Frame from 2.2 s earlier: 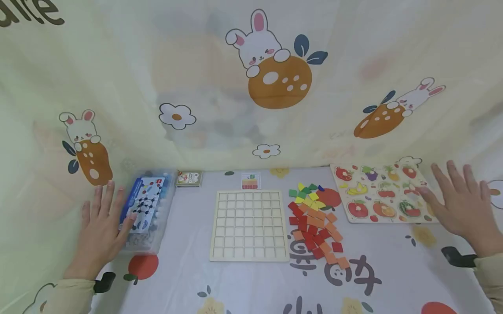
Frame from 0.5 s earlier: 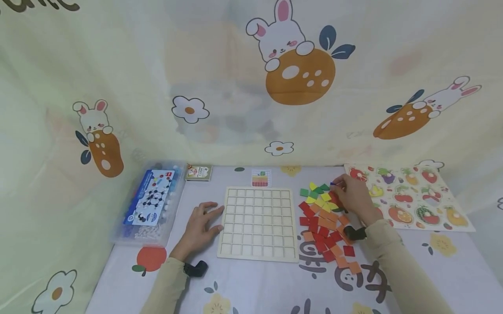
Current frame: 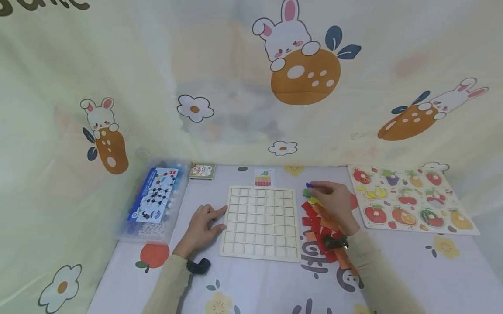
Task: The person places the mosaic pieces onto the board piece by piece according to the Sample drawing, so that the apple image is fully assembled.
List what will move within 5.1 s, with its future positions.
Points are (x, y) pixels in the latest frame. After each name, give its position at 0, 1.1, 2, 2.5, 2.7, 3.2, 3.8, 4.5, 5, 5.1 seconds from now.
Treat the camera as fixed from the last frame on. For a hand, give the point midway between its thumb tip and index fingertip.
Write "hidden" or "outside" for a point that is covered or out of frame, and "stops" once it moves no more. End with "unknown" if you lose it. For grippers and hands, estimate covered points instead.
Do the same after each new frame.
blue half-round mosaic piece: (309, 185) (252, 199) stops
green quarter-circle mosaic piece: (328, 188) (328, 188) (328, 188) (328, 188) (328, 188) (328, 188) (328, 188) (331, 184) (321, 178) (316, 179)
right hand: (316, 185) (260, 200) (260, 201) (260, 202) (265, 196) (330, 184) (333, 187) (332, 184) (326, 177) (321, 178)

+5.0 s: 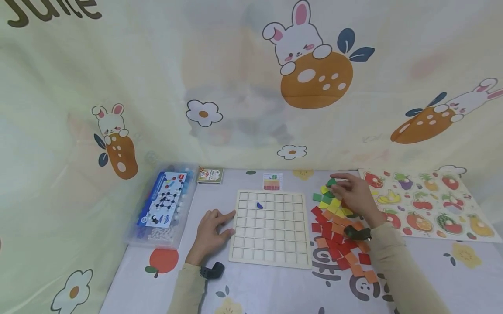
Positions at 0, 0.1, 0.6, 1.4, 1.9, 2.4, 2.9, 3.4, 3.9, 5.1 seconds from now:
green quarter-circle mosaic piece: (331, 182) (326, 183) (288, 189) (270, 197) stops
green square mosaic piece: (326, 200) (326, 200) (326, 200) (326, 200) (326, 200) (326, 200) (326, 200) (326, 199) (325, 196) (281, 195)
right hand: (336, 181) (331, 182) (296, 188) (279, 196) (279, 195) (295, 190) (336, 192) (330, 199) (330, 198) (290, 193)

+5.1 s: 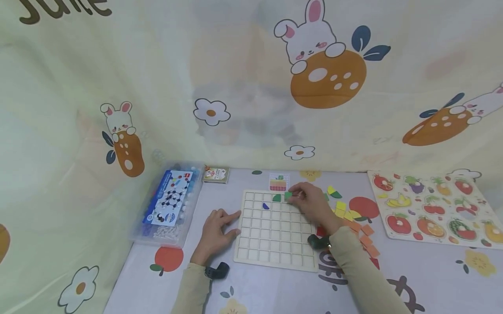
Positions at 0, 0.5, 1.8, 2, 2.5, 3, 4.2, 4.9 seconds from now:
green quarter-circle mosaic piece: (336, 194) (336, 194) (339, 192) (341, 193) (335, 193) (324, 190) (285, 205) (285, 206)
right hand: (296, 194) (293, 197) (334, 191) (341, 192) (341, 192) (330, 187) (293, 203) (293, 204)

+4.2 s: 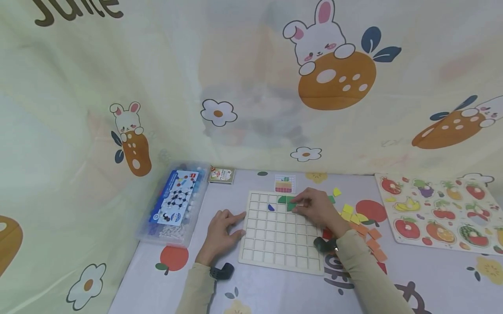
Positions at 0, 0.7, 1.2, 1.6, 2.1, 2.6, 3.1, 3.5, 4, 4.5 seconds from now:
green square mosaic piece: (331, 199) (331, 199) (331, 200) (331, 201) (332, 192) (307, 195) (283, 204) (282, 207) stops
right hand: (299, 205) (298, 206) (328, 195) (336, 200) (336, 188) (314, 194) (292, 203) (289, 206) (290, 206) (331, 191)

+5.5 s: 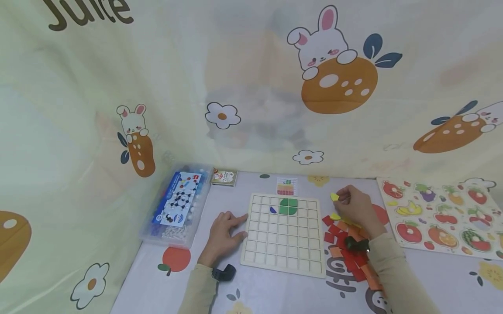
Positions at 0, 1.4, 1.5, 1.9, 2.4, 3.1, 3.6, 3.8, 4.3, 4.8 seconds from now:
yellow rounded mosaic piece: (335, 197) (306, 199) (300, 200) (277, 206) (255, 215) stops
right hand: (341, 198) (312, 196) (307, 198) (285, 205) (263, 213) (262, 214) (284, 206) (315, 199) (352, 210) (350, 202)

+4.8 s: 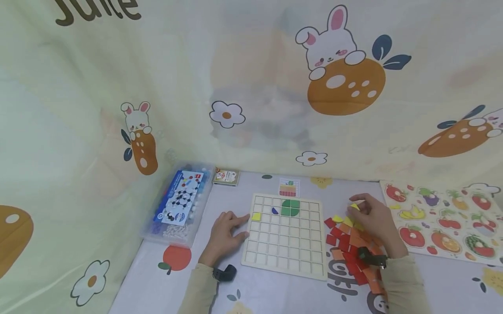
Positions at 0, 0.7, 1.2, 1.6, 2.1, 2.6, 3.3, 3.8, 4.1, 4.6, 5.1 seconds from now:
yellow square mosaic piece: (354, 208) (301, 214) (274, 220) (265, 218) stops
right hand: (353, 204) (307, 213) (280, 220) (273, 218) (274, 217) (271, 215) (267, 216) (274, 211) (312, 203) (347, 214) (342, 215)

